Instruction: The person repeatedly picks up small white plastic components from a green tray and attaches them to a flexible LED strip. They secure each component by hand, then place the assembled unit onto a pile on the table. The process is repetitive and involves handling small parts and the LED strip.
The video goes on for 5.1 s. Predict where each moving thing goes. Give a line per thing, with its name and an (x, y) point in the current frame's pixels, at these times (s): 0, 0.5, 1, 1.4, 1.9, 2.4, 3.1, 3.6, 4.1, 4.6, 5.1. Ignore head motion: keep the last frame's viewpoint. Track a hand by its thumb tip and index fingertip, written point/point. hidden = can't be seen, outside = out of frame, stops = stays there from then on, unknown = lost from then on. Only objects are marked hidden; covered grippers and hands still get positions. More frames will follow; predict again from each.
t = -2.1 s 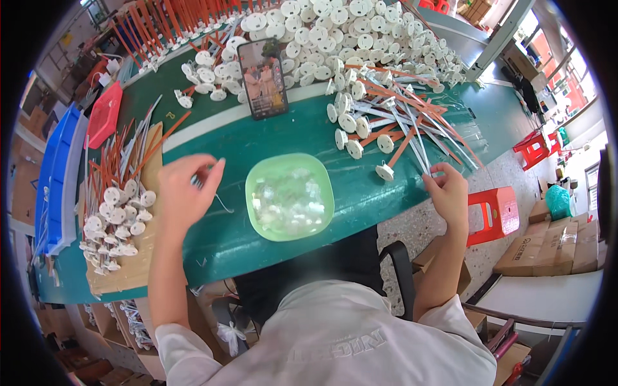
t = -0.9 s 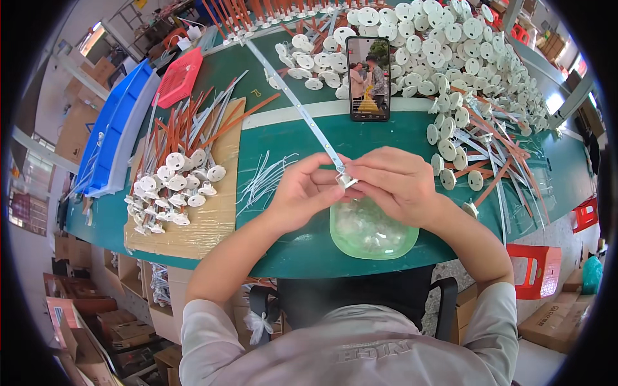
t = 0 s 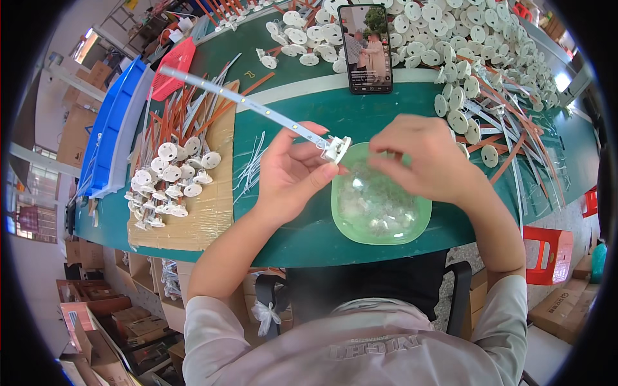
LED strip with round white base: (253, 105) (245, 123) (249, 123) (248, 124) (250, 126) (256, 155) (259, 145) (258, 154) (267, 156) (273, 156) (271, 155)
small clear plastic tab: hidden hidden (364, 183) (364, 163) (362, 144) (348, 167) (344, 171) (347, 166) (348, 172) (348, 176) hidden
left hand: (334, 169)/(323, 129) (339, 177)/(326, 135) (340, 178)/(332, 138) (341, 178)/(334, 140) (342, 180)/(334, 140) (344, 186)/(328, 144) (336, 187)/(327, 144) (337, 181)/(326, 148) (336, 185)/(324, 160) (335, 186)/(324, 162) (341, 189)/(325, 165)
right hand: (381, 169)/(377, 153) (381, 201)/(369, 195) (379, 187)/(376, 181) (375, 164)/(367, 159) (375, 147)/(370, 141) (359, 174)/(359, 168) (358, 179)/(351, 168) (357, 170)/(358, 165) (359, 174)/(358, 167) (356, 180)/(357, 173) (357, 180)/(356, 175)

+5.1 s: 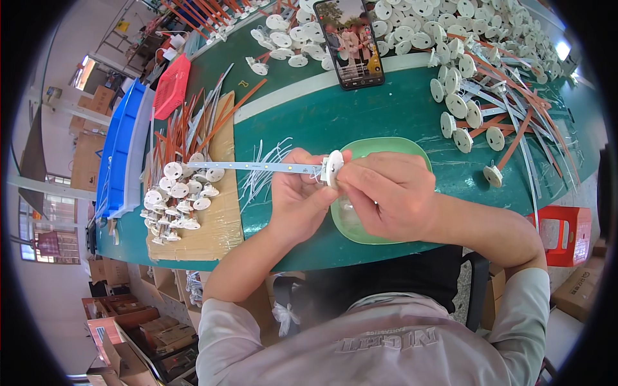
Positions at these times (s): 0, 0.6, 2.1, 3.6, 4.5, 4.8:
LED strip with round white base: (261, 166) (146, 150) hidden hidden hidden hidden
LED strip with round white base: hidden hidden (497, 72) (249, 112) (213, 160) (229, 175)
left hand: (335, 191)/(317, 169) (148, 174)/(138, 174) (316, 154)/(309, 156) (338, 197)/(333, 152) (326, 173)/(299, 134) (336, 180)/(320, 136)
right hand: (349, 181)/(345, 178) (446, 219)/(452, 208) (511, 82)/(510, 75) (357, 171)/(344, 163) (365, 197)/(360, 185) (378, 205)/(364, 201)

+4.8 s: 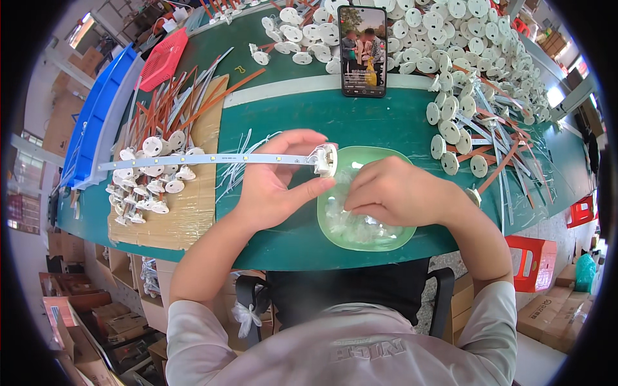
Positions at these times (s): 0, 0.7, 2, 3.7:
small clear plastic tab: hidden (349, 191) (344, 163) (350, 155)
left hand: (328, 182)/(320, 135) (326, 182)/(326, 139) (328, 209)/(342, 167) (324, 198)/(324, 142)
right hand: (364, 213)/(351, 207) (364, 194)/(358, 188) (357, 166)/(357, 158) (359, 161)/(359, 156)

